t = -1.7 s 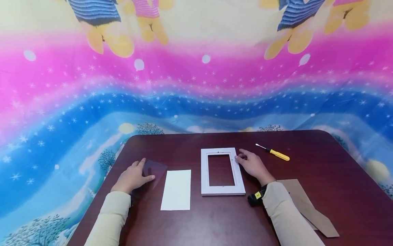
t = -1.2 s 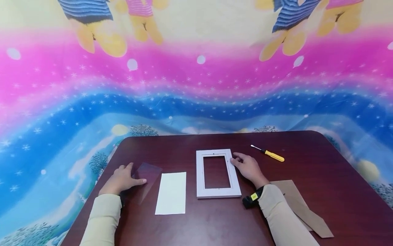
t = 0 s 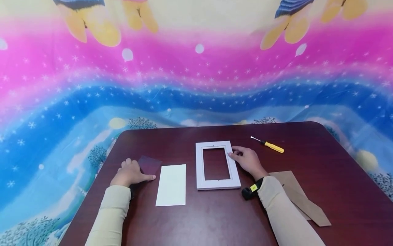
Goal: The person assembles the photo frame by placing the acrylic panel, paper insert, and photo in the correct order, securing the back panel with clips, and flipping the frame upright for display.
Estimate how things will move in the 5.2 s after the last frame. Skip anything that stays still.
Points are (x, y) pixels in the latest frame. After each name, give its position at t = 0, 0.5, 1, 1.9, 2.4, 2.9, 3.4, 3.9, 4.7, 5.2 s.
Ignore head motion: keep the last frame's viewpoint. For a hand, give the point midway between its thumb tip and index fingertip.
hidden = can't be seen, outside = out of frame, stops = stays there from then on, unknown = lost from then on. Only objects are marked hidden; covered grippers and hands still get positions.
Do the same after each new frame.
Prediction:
clear acrylic panel: (144, 176) (142, 176) (140, 174) (138, 172) (137, 169) (135, 169) (133, 169) (130, 170) (136, 165) (140, 161)
left hand: (147, 175) (144, 173) (142, 171) (143, 166) (141, 155) (135, 153) (130, 154) (125, 156) (131, 155) (131, 154)

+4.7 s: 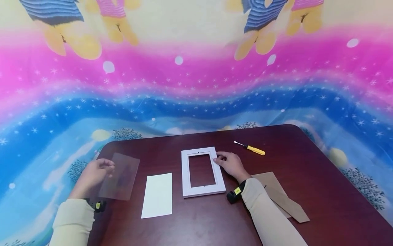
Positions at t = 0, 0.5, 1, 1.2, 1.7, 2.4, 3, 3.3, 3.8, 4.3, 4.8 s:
clear acrylic panel: (119, 176) (124, 172) (128, 169) (130, 167) (133, 163) (137, 164) (144, 162) (146, 162) (151, 162) (155, 163) (161, 163)
left hand: (115, 167) (114, 165) (118, 166) (119, 164) (121, 163) (126, 162) (132, 160) (134, 159) (140, 159) (143, 157) (149, 158)

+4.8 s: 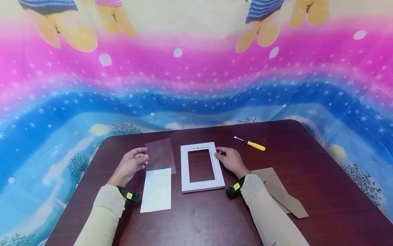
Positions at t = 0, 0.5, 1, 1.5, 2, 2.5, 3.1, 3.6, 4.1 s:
clear acrylic panel: (160, 158) (166, 158) (174, 159) (181, 160) (185, 160) (188, 161) (193, 162) (196, 161) (197, 161)
left hand: (148, 153) (155, 152) (162, 152) (168, 153) (173, 154) (176, 154) (181, 154) (185, 153) (186, 153)

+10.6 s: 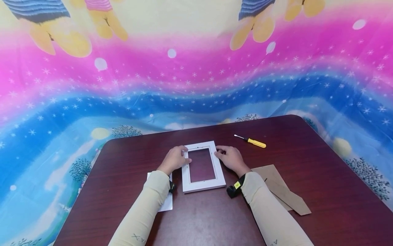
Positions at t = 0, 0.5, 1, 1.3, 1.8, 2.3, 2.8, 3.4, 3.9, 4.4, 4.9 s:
left hand: (191, 155) (191, 155) (191, 154) (192, 155) (191, 157) (188, 161) (181, 164) (173, 169) (168, 173) (161, 177) (155, 178)

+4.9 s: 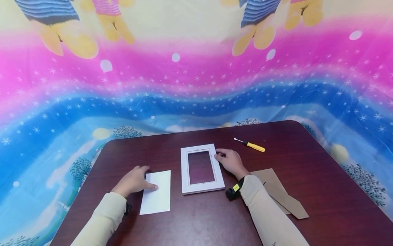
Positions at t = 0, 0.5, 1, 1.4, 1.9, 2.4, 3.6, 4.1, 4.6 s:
left hand: (154, 179) (152, 179) (152, 180) (152, 179) (152, 177) (151, 171) (153, 179) stops

